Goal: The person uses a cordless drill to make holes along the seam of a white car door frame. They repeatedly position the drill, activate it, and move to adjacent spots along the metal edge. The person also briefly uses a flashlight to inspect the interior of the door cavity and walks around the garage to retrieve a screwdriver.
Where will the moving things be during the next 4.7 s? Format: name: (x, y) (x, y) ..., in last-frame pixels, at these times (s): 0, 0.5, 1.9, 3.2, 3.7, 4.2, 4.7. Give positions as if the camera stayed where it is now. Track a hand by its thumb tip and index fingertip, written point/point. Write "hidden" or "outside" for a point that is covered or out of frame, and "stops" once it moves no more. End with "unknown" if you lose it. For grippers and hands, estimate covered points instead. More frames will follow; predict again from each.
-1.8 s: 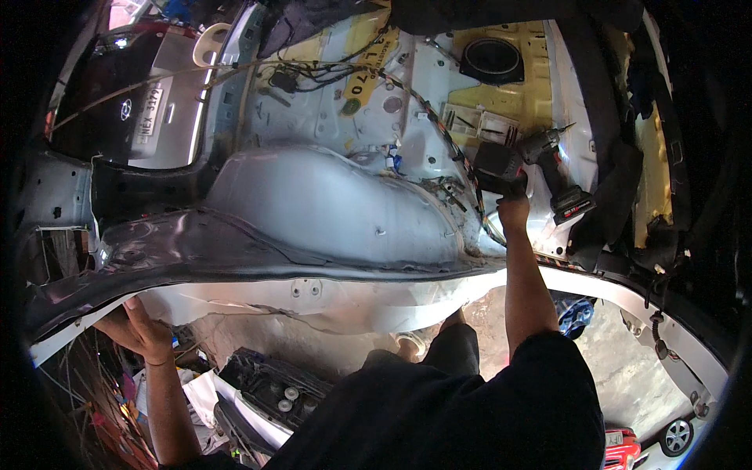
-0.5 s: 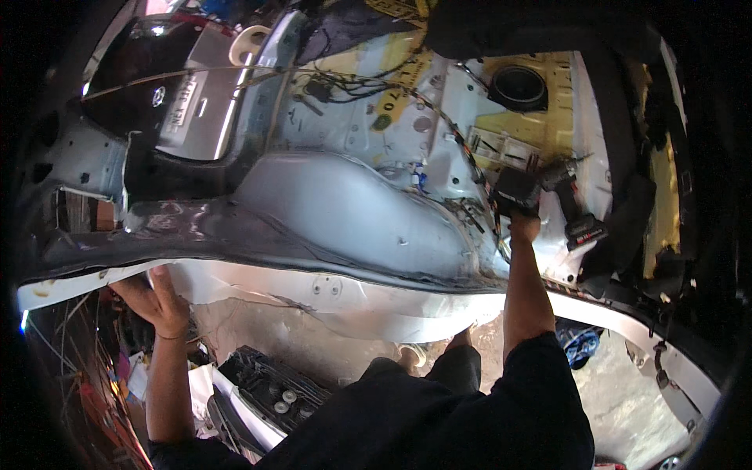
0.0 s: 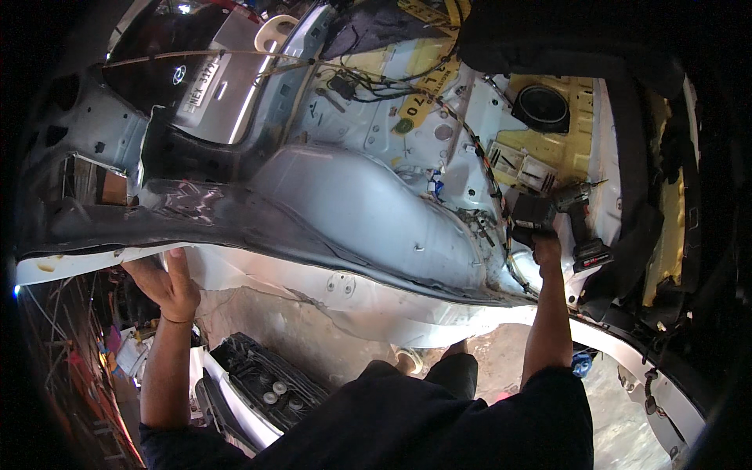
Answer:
black drill bit pouch: (528, 236) (515, 248) (383, 455) (276, 469) (298, 461) (358, 436) (427, 411)
gold step drill bit: hidden hidden outside outside (327, 468) (383, 453) (458, 438)
left hand: (169, 245)/(126, 226) (177, 231)/(130, 211) (361, 449)/(382, 441) outside (300, 467)/(306, 464) (336, 442)/(344, 423) (416, 425)/(439, 394)
right hand: (530, 237)/(531, 235) (523, 256)/(522, 256) outside outside/(311, 463) outside/(327, 468) (401, 460)/(403, 451) (468, 445)/(469, 439)

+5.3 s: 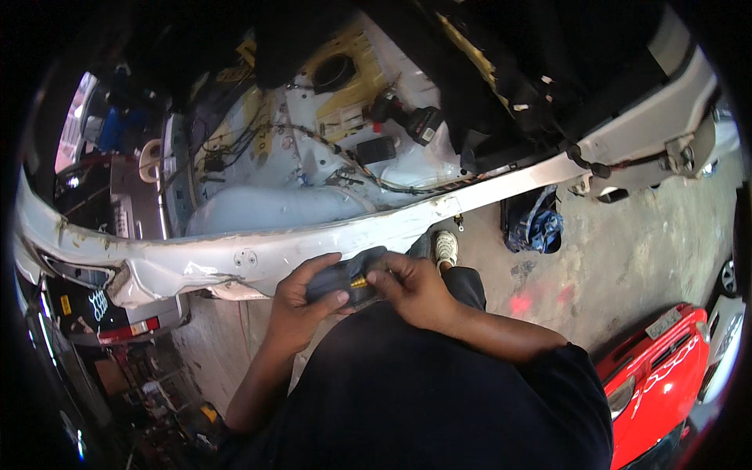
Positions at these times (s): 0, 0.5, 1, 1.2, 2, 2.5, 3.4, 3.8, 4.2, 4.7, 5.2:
black drill bit pouch: (343, 282) (350, 277) (399, 185) (390, 176) hidden hidden hidden hidden hidden hidden hidden
left hand: (346, 294)/(338, 260) (364, 284)/(357, 252) (363, 311)/(341, 292) (374, 365)/(359, 360) (354, 415)/(348, 412) (338, 413)/(336, 409) (213, 390)/(216, 385) (191, 400)/(192, 396) (222, 396)/(228, 397) (223, 395)/(228, 395) (201, 409)/(202, 408)
right hand: (373, 274)/(373, 284) (374, 278)/(372, 270) (403, 189)/(409, 190) (399, 167)/(406, 164) (413, 273)/(418, 270) (322, 285)/(326, 281) (210, 390)/(211, 389) (202, 301)/(201, 296) (198, 320)/(200, 317) (161, 347)/(161, 345) (172, 339)/(174, 337)

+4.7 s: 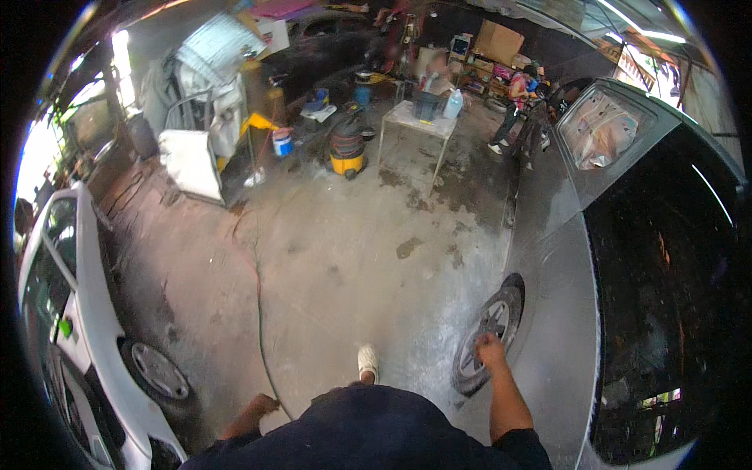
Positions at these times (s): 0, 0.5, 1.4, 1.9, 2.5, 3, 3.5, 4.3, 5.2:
yellow-handled screwdriver: (424, 122) (424, 122) (424, 122) (424, 122) (428, 124) (436, 117) (462, 135) (436, 216) outside
left hand: (278, 406)/(272, 408) (315, 242)/(317, 244) (355, 191)/(356, 191) (368, 187)/(370, 192) (414, 172)/(412, 175) (431, 147)/(425, 148) (457, 168)/(452, 173) (433, 245)/(429, 254) outside
right hand: (478, 341)/(479, 338) (466, 343)/(465, 348) (456, 199)/(455, 200) (441, 147)/(440, 145) (438, 141)/(437, 141) (432, 123)/(433, 128) (444, 138)/(448, 145) (391, 233)/(401, 235) outside

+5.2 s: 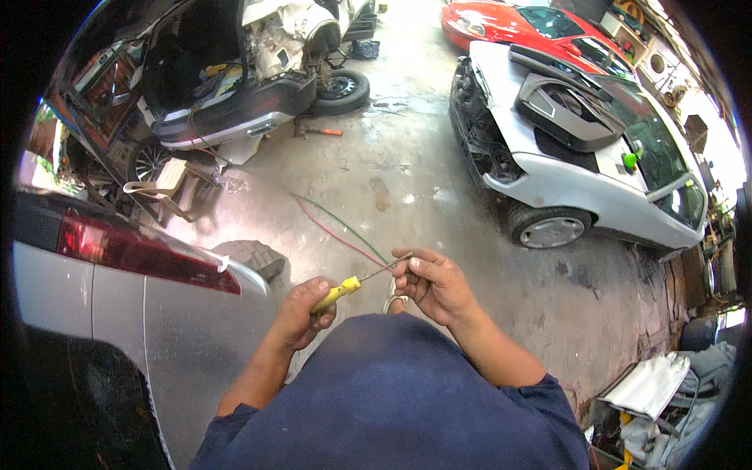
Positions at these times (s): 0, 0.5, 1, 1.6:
yellow-handled screwdriver: (354, 283) (355, 102) (364, 24) (348, 2)
left hand: (325, 282)/(337, 290) (333, 126)/(342, 128) (360, 35)/(367, 38) (341, 20)/(343, 23)
right hand: (413, 261)/(395, 253) (400, 115)/(391, 123) (395, 43)/(387, 40) (399, 31)/(396, 33)

